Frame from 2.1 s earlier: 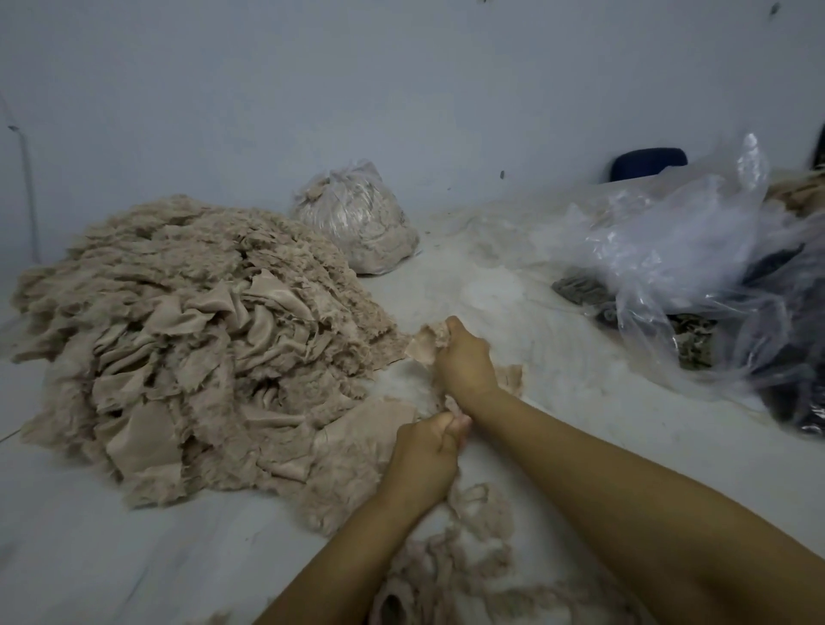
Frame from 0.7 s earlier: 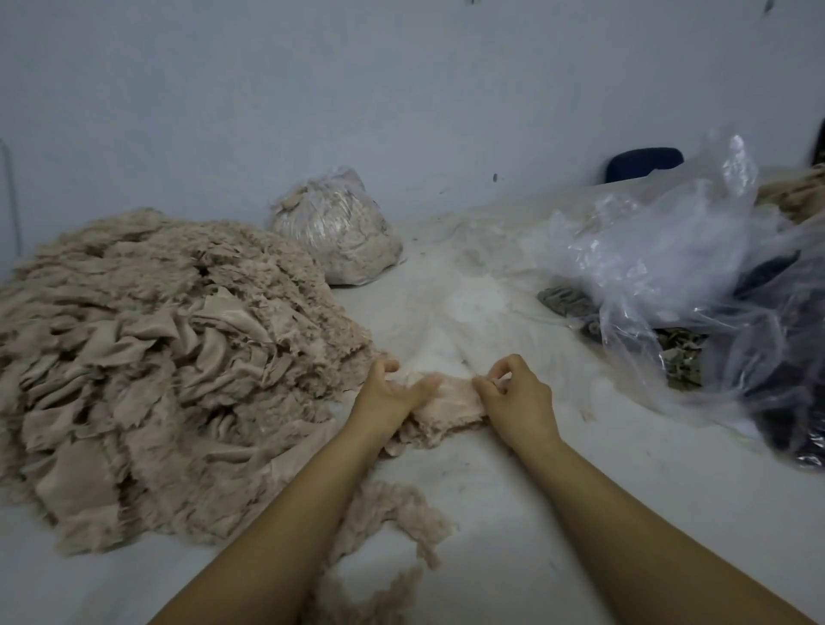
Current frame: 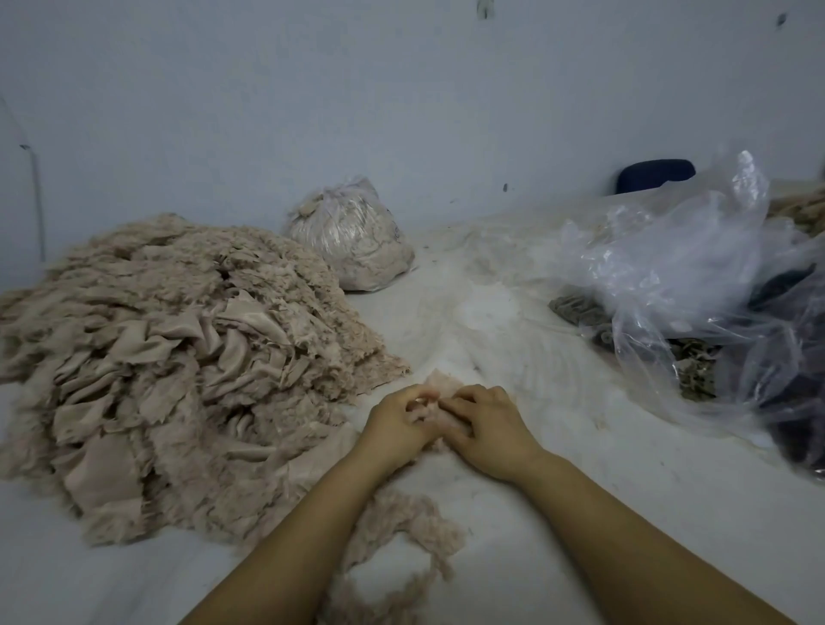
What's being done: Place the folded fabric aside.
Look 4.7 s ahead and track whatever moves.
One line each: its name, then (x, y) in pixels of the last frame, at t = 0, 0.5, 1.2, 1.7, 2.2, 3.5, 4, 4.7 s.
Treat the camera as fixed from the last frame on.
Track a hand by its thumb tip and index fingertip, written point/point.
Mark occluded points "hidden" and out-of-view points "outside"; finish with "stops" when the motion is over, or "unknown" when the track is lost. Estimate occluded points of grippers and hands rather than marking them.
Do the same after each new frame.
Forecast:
beige fabric piece: (436, 410) (446, 417) (444, 412) (440, 418) (447, 409) (423, 414) (410, 427) (418, 411)
left hand: (443, 418)/(444, 400) (436, 432)/(443, 433) (450, 426)/(447, 428) (424, 432)/(437, 416) (453, 400)/(439, 420) (412, 419)/(405, 407) (390, 405)/(403, 402) (343, 466)/(344, 458)
right hand: (436, 423)/(432, 393) (424, 451)/(436, 391) (438, 432)/(439, 401) (457, 433)/(445, 410) (455, 402)/(460, 421) (434, 438)/(432, 373) (430, 394)/(434, 393) (393, 463)/(404, 464)

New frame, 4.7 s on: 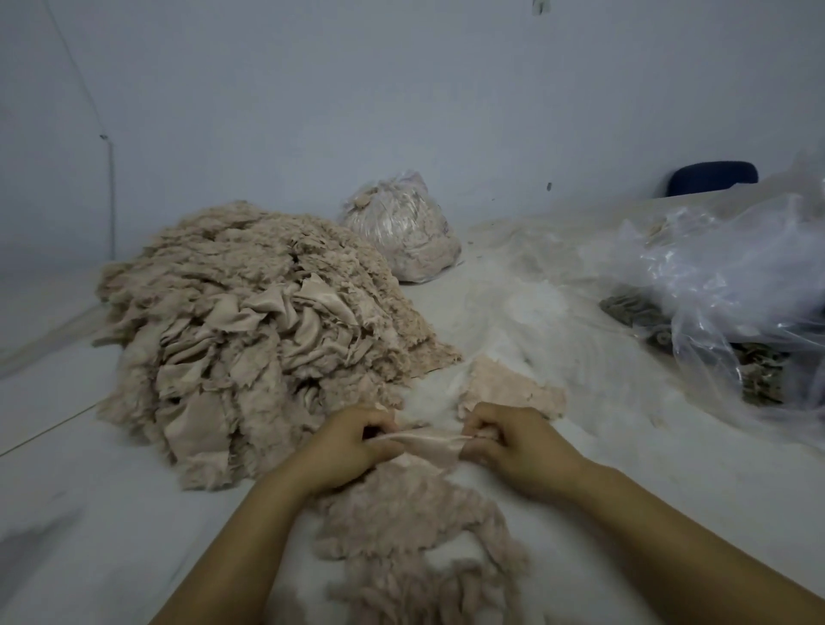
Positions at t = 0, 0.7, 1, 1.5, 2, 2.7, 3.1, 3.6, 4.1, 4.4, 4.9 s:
beige fabric piece: (428, 448) (429, 433) (447, 457) (430, 440) (460, 443) (516, 417) (479, 385) (493, 395) (437, 359) (481, 361) (502, 390)
bunch of frayed beige fabric scraps: (393, 509) (432, 508) (441, 523) (443, 517) (445, 529) (452, 510) (466, 505) stops
left hand: (405, 439)/(406, 432) (394, 378)/(391, 369) (437, 413)/(447, 416) (411, 387)/(420, 411) (453, 438)/(435, 456) (448, 479)/(402, 485) (484, 403)/(470, 371) (504, 381)/(499, 376) (423, 348)/(435, 350) (464, 344)/(473, 342) (452, 379)/(445, 378)
right hand: (453, 439)/(465, 441) (441, 419)/(435, 416) (421, 419)/(431, 424) (430, 406)/(432, 422) (458, 393)/(450, 407) (565, 343)/(548, 358) (484, 334)/(470, 338) (483, 331)/(468, 337) (468, 457)/(470, 437) (480, 371)/(473, 385) (537, 379)/(555, 375)

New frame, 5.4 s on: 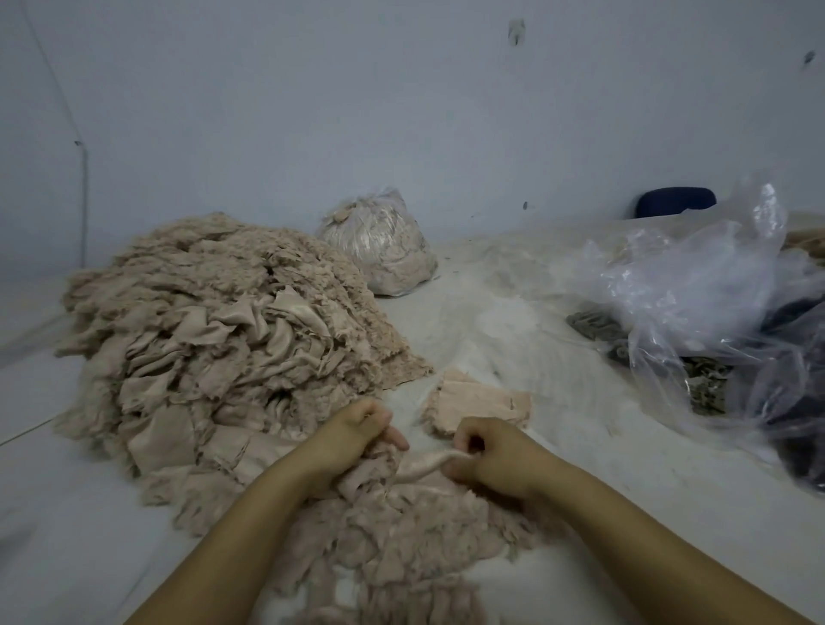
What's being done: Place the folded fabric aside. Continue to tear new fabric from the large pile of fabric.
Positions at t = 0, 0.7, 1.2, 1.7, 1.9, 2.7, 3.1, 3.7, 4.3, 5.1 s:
beige fabric piece: (423, 466) (459, 435) (473, 438) (428, 433) (398, 416) (448, 384) (468, 381) (477, 399) stops
beige fabric piece: hidden hidden hidden hidden hidden hidden hidden (387, 498) (397, 479) (421, 456)
bunch of frayed beige fabric scraps: (393, 522) (397, 528) (399, 539) (414, 541) (414, 541) (414, 541) (414, 541) (341, 544) (323, 524) (360, 573)
left hand: (398, 411)/(391, 431) (410, 451)/(377, 490) (441, 432)/(445, 434) (418, 381)/(425, 398) (392, 354)/(407, 380) (423, 346)/(437, 367) (425, 345)/(422, 374) (362, 495)/(365, 470) (337, 430)/(354, 436) (424, 409)/(424, 417)
right hand: (439, 466)/(458, 457) (476, 393)/(467, 399) (482, 391)/(474, 393) (472, 411)/(469, 427) (466, 439)/(466, 471) (453, 385)/(456, 408) (501, 355)/(501, 379) (394, 517)/(406, 511) (429, 430)/(441, 451) (461, 414)/(453, 427)

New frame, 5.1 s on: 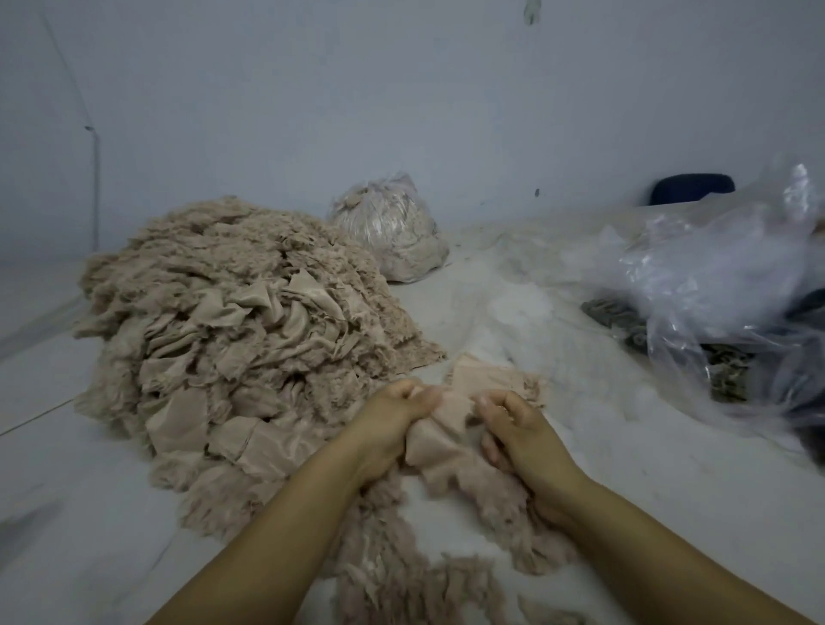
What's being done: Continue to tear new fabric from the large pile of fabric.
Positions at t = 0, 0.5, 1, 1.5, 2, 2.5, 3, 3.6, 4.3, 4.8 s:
beige fabric piece: (441, 436) (442, 413) (479, 374) (491, 377) (498, 378) (498, 378) (498, 378) (498, 378) hidden hidden
beige fabric piece: hidden (487, 530) (487, 530) (487, 530) (491, 533) (488, 434) (459, 447) (431, 415) (453, 418) (454, 397)
left hand: (441, 392)/(440, 400) (448, 365)/(444, 371) (456, 355)/(446, 364) (460, 352)/(448, 350) (473, 507)/(474, 495) (461, 378)/(464, 408) (431, 392)/(449, 411) (412, 387)/(429, 372) (433, 366)/(436, 357) (409, 370)/(429, 375)
right hand: (478, 397)/(469, 410) (445, 431)/(452, 443) (498, 355)/(502, 365) (523, 350)/(527, 350) (477, 515)/(487, 502) (460, 409)/(473, 409) (482, 416)/(492, 416) (467, 429)/(471, 412) (461, 369)/(455, 389) (477, 364)/(474, 394)

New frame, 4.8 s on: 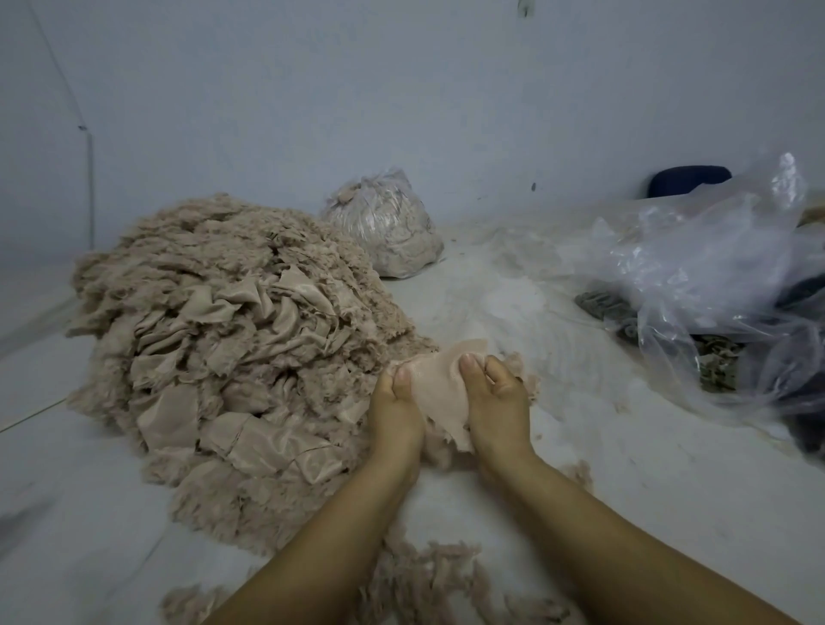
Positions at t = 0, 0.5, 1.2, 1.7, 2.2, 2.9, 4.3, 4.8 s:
beige fabric piece: (442, 390) (486, 387) (485, 387) (475, 365) stops
beige fabric piece: hidden hidden hidden hidden (347, 454) (359, 442) (383, 431) (410, 421)
bunch of frayed beige fabric scraps: (367, 546) (367, 546) (367, 546) (342, 526) (319, 508) (303, 508) (339, 494) (339, 494)
left hand: (398, 365)/(419, 369) (414, 380)/(407, 409) (462, 367)/(442, 339) (451, 361)/(444, 358) (310, 447)/(346, 429) (344, 417)/(332, 449) (381, 363)/(359, 371) (386, 398)/(377, 413)
right hand: (465, 357)/(463, 387) (502, 344)/(508, 366) (473, 335)/(478, 354) (444, 395)/(443, 408) (422, 445)/(419, 455) (384, 440)/(392, 413) (412, 407)/(419, 421) (450, 392)/(461, 414)

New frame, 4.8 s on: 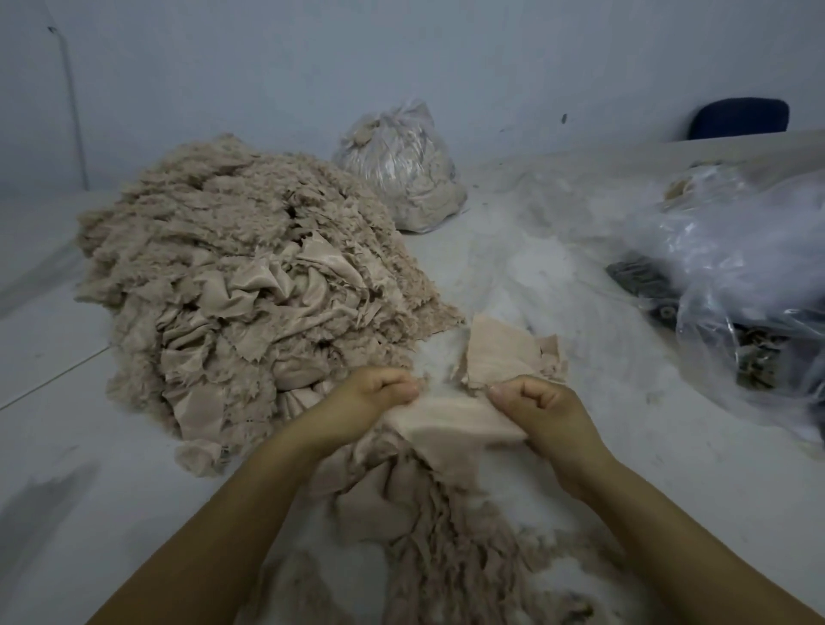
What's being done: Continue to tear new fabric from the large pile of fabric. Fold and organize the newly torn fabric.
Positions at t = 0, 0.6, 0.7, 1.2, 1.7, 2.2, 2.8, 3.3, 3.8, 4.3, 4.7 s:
beige fabric piece: (451, 429) (428, 412) (437, 409) (447, 396) (528, 370) (490, 314) (510, 342) stops
beige fabric piece: hidden hidden hidden hidden hidden hidden (423, 436) (454, 438) (487, 416) (483, 424) (452, 402)
bunch of frayed beige fabric scraps: (376, 490) (376, 490) (376, 490) (397, 479) (385, 476) (410, 472) (379, 475) (373, 488) (379, 483) (384, 488) (384, 488)
left hand: (418, 388)/(412, 407) (432, 351)/(430, 370) (444, 348)/(441, 371) (457, 330)/(467, 344) (432, 383)/(421, 414) (453, 310)/(435, 293) (422, 425)/(420, 408) (437, 410)/(441, 407) (412, 417)/(400, 432) (485, 371)/(490, 351) (473, 364)/(476, 384)
right hand: (486, 388)/(497, 412) (522, 387)/(508, 406) (507, 402)/(483, 424) (460, 433)/(472, 395) (555, 341)/(568, 358) (536, 295)/(532, 318) (438, 415)/(440, 412) (464, 367)/(467, 386) (509, 358)/(507, 371) (492, 361)/(482, 358) (514, 381)/(536, 419)

